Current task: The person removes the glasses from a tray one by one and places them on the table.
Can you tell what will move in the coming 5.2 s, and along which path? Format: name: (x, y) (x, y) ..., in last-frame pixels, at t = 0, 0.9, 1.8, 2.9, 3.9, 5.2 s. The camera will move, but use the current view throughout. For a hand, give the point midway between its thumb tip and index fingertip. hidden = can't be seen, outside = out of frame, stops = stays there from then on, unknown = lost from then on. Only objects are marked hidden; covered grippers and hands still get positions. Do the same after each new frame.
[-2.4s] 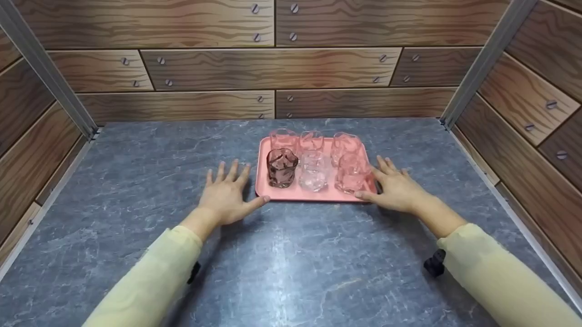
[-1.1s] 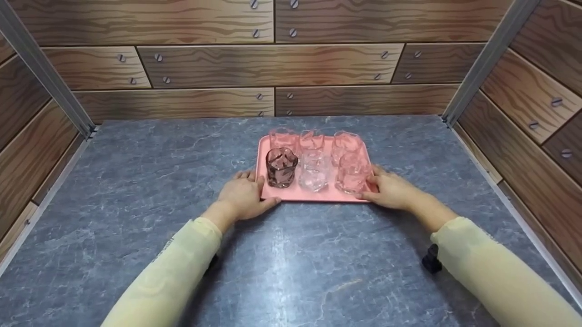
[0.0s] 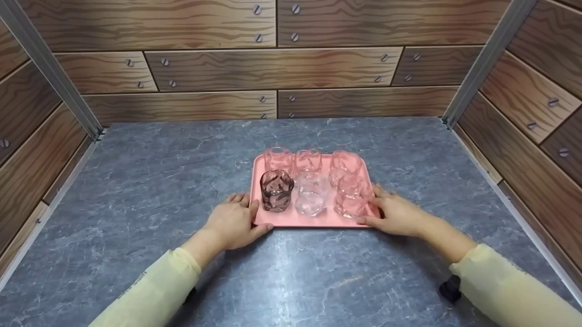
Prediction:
dark gray glass: (276, 191) (274, 203) (273, 204) (274, 204) (237, 184) (226, 152)
pink glass: (278, 163) (275, 173) stops
clear glass: (311, 194) (309, 206) stops
pink glass: (308, 163) (306, 173) stops
pink glass: (353, 197) (352, 209) stops
left hand: (274, 215) (269, 226) (268, 226) (283, 200) (246, 178) (233, 147)
right hand: (368, 213) (369, 224) stops

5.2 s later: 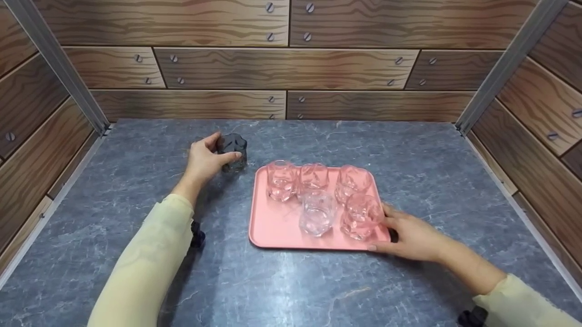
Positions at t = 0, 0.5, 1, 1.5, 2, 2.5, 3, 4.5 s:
pink glass: (282, 181) (282, 181) (282, 181) (282, 181) (282, 181) (282, 181) (282, 181) (236, 168)
left hand: (240, 148) (242, 150) (242, 150) (249, 145) (287, 167) (296, 174) (295, 176) (251, 159)

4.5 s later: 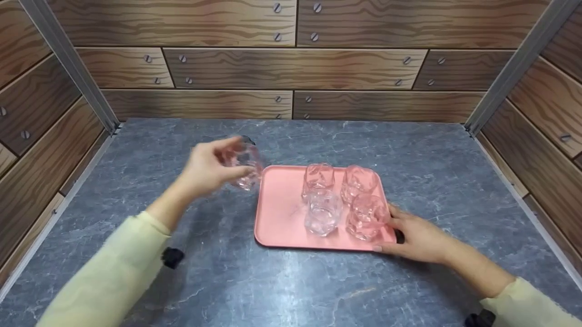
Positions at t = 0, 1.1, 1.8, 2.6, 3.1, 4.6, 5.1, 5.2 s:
pink glass: (243, 167) (201, 145) (205, 155) stops
left hand: (257, 158) (212, 135) (214, 148) (219, 149) (213, 143) (322, 203) (331, 206) (333, 207)

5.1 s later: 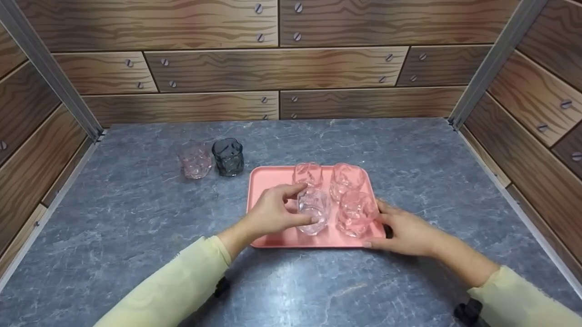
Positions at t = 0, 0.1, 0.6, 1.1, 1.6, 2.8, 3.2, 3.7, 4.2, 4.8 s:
clear glass: (312, 212) (312, 212) (313, 213) (313, 213) (306, 214) (231, 176) (224, 178) (222, 181) (223, 185) (226, 185)
left hand: (320, 204) (322, 205) (326, 205) (325, 204) (318, 202) (243, 169) (235, 171) (234, 175) (236, 177) (238, 178)

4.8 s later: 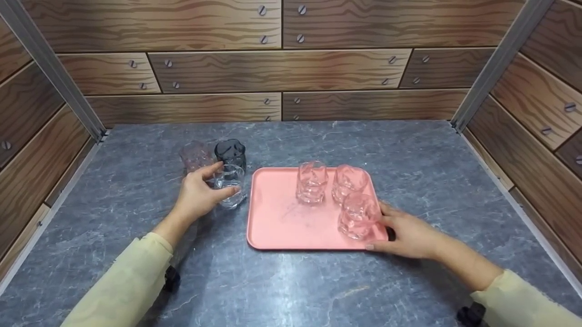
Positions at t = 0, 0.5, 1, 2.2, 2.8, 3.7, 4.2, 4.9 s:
pink glass: (311, 183) (311, 183) (311, 183) (312, 183) (307, 177) (221, 160) (186, 170) (182, 185)
left hand: (240, 179) (239, 178) (281, 165) (329, 178) (322, 172) (234, 151) (200, 160) (196, 177)

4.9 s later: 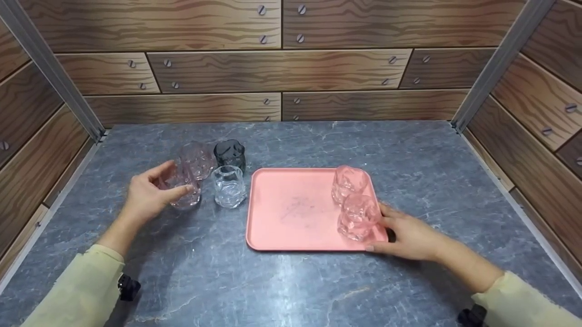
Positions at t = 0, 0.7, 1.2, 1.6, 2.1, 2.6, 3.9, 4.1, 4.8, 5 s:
pink glass: (348, 183) (348, 183) (348, 183) (348, 183) (348, 183) (348, 183) (350, 185) (349, 185) (323, 173) (318, 169)
left hand: (195, 178) (200, 183) (200, 182) (205, 173) (270, 170) (329, 172) (357, 182) (357, 183) (333, 170) (328, 166)

